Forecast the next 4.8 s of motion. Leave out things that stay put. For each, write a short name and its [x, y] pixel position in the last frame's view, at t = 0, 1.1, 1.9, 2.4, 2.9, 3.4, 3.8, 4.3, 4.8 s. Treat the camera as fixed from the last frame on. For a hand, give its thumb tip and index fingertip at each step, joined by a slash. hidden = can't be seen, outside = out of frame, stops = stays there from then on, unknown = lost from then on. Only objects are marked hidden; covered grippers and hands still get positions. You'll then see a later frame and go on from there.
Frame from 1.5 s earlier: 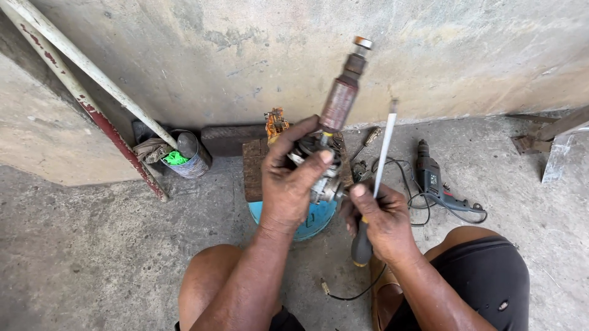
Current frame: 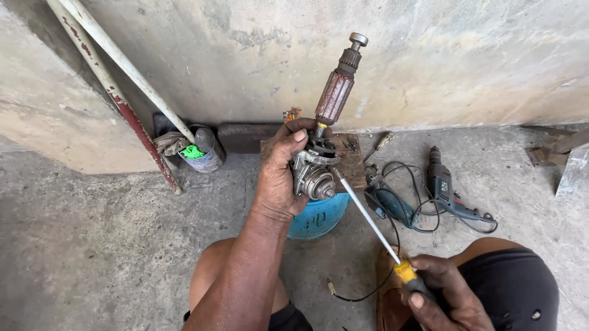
angle grinder gear head with copper armature: [323, 127] [335, 136] [336, 137] [339, 138] [337, 136] [286, 116] [294, 121] stops
long screwdriver with black and yellow handle: [394, 257] [410, 268] [415, 269] [419, 267] [420, 251] [378, 170] [384, 179] [384, 183] [382, 185]
left hand: [303, 138]/[312, 126] [317, 147]/[324, 132] [321, 150]/[326, 134] [327, 154]/[329, 135] [330, 150]/[327, 135] [286, 124]/[277, 120] [292, 125]/[286, 122] stops
right hand: [411, 296]/[410, 261] [431, 306]/[428, 271] [436, 306]/[434, 269] [453, 300]/[434, 265] [442, 283]/[444, 242] [395, 183]/[396, 168] [394, 194]/[400, 174] [394, 195]/[397, 183] [387, 201]/[395, 183]

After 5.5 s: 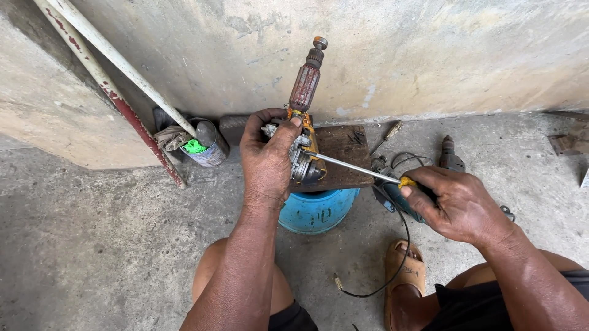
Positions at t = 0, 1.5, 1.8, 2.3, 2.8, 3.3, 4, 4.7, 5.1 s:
angle grinder gear head with copper armature: [297, 113] [302, 115] [303, 114] [307, 117] [310, 118] [310, 117] [341, 127] [341, 128] [345, 132]
long screwdriver with black and yellow handle: [396, 180] [397, 184] [400, 184] [404, 179] [407, 181] [407, 180] [379, 160] [373, 159] [379, 166]
left hand: [296, 121]/[288, 117] [301, 124]/[291, 118] [303, 123]/[293, 117] [308, 126]/[298, 118] [311, 126]/[300, 120] [309, 126]/[299, 120] [344, 137]/[329, 130] [342, 137]/[329, 132] [344, 134]/[333, 131]
right hand: [403, 195]/[405, 184] [401, 199]/[410, 183] [404, 196]/[405, 186] [405, 191]/[407, 176] [405, 193]/[407, 175] [402, 187]/[413, 174] [359, 166]/[362, 170] [359, 166]/[361, 167] [356, 176]/[359, 159]

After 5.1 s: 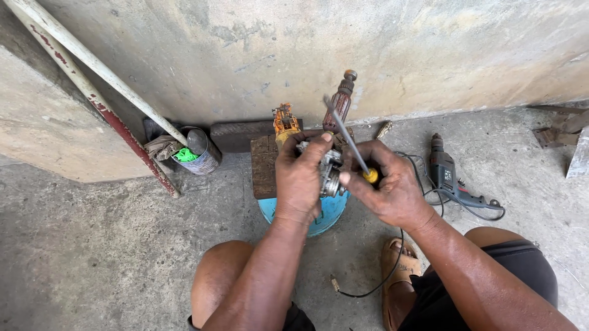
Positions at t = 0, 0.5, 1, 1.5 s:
angle grinder gear head with copper armature: [330, 134] [338, 146] [341, 145] [320, 170]
long screwdriver with black and yellow handle: [364, 166] [375, 155] [390, 161] [447, 128]
left hand: [330, 136]/[320, 134] [349, 150]/[325, 113] [363, 164]/[338, 111] [276, 128]/[312, 126]
right hand: [343, 177]/[345, 161] [354, 161]/[356, 144] [372, 149]/[363, 156] [440, 120]/[438, 118]

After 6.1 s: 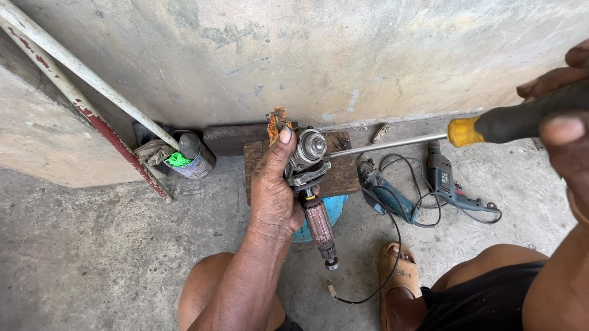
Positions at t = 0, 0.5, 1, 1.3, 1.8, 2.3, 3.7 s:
angle grinder gear head with copper armature: [309, 190] [306, 189] [305, 189] [307, 189] [301, 187] [300, 187] [323, 190]
long screwdriver with black and yellow handle: [447, 135] [446, 131] [441, 133] [450, 128] [438, 121] [432, 121] hidden
left hand: [288, 133]/[301, 142] [283, 131]/[297, 139] [284, 130]/[296, 139] [287, 130]/[297, 140] [277, 126]/[296, 136] [273, 126]/[291, 135] [302, 135]/[312, 145]
right hand: [554, 133]/[540, 85] [557, 106]/[578, 43] [548, 107]/[552, 63] [565, 91]/[552, 91] [543, 112]/[574, 18] [500, 104]/[549, 31] [339, 172]/[345, 165]

